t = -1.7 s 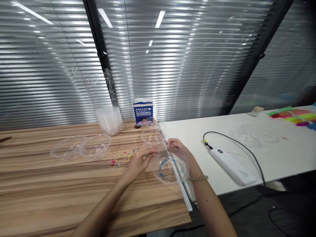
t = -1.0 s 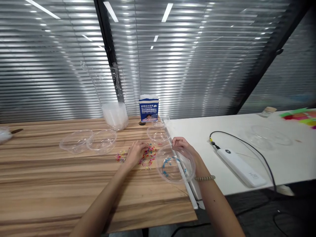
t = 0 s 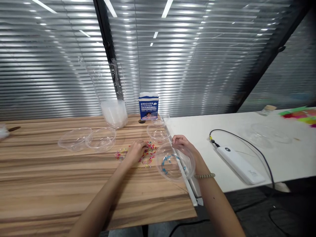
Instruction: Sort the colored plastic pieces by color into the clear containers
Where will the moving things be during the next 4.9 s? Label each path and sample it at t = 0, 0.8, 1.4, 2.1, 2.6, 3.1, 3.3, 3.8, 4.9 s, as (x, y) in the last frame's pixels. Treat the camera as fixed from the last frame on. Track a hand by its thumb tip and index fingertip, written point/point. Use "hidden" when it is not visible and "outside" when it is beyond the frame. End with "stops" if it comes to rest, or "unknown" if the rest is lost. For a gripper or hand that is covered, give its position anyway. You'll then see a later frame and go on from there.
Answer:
clear plastic bowl with blue pieces: (175, 163) (175, 162) (174, 162) (168, 154) (166, 153) (167, 155) (166, 156) (166, 158) (154, 156)
right hand: (175, 144)/(174, 144) (174, 144)/(174, 144) (174, 142)/(175, 143) (175, 138)/(174, 137) (175, 138)/(174, 137) (174, 139)/(173, 139) (174, 140)/(173, 140) (173, 141)/(173, 140) (165, 138)/(162, 134)

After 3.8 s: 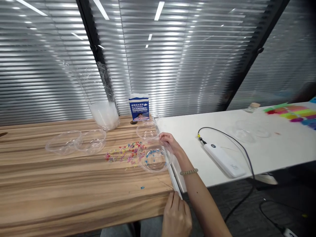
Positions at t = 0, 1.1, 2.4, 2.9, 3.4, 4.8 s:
clear plastic bowl with blue pieces: (154, 157) (142, 155) (121, 134) (115, 133) (111, 131) (116, 133)
left hand: (185, 203)/(183, 202) (131, 145)/(134, 143) (111, 139)/(108, 133) (106, 138)/(101, 133) (101, 138)/(98, 134) (106, 137)/(102, 132)
right hand: (161, 140)/(160, 139) (152, 137)/(150, 134) (132, 136)/(132, 137) (132, 139)/(131, 141) unknown

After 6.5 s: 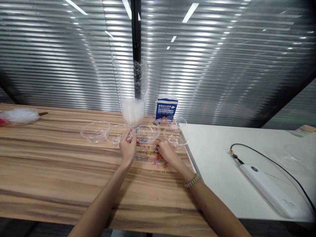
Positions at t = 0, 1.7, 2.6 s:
left hand: (137, 133)/(132, 127) (142, 137)/(138, 130) (135, 133)/(131, 127)
right hand: (161, 147)/(157, 150) (164, 135)/(160, 134) (158, 149)/(157, 152)

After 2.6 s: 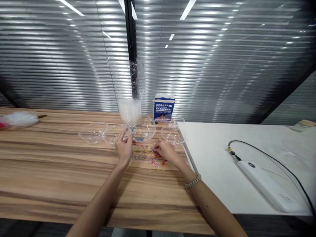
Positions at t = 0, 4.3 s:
right hand: (156, 149)/(155, 152) (163, 137)/(160, 135)

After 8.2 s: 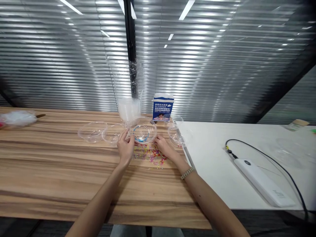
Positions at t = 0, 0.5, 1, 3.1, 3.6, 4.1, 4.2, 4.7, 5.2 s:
clear plastic bowl with blue pieces: hidden (143, 130) (147, 134) hidden (132, 125) (136, 127) (137, 127) (141, 130) (143, 130)
empty clear plastic bowl: (179, 134) (179, 134) (179, 134) (161, 129) (155, 125) stops
right hand: (157, 142)/(151, 142) (159, 139)/(153, 139) (161, 134)/(156, 133) (162, 133)/(155, 131) (163, 130)/(159, 127) (164, 142)/(163, 143) (163, 143)/(162, 143) stops

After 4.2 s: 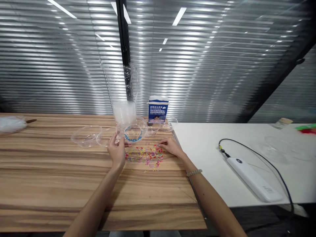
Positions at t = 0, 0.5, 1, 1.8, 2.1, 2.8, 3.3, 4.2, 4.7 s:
clear plastic bowl with blue pieces: (132, 130) (137, 133) (138, 133) (138, 134) (138, 133) (138, 133) (138, 133) (139, 134) (143, 136)
left hand: (124, 136)/(119, 130) (127, 137)/(123, 131) (129, 137)/(124, 132) (129, 138)/(124, 131) (129, 137)/(124, 131) (129, 137)/(124, 131) (128, 137)/(123, 132) (130, 138)/(125, 132) (134, 139)/(130, 133)

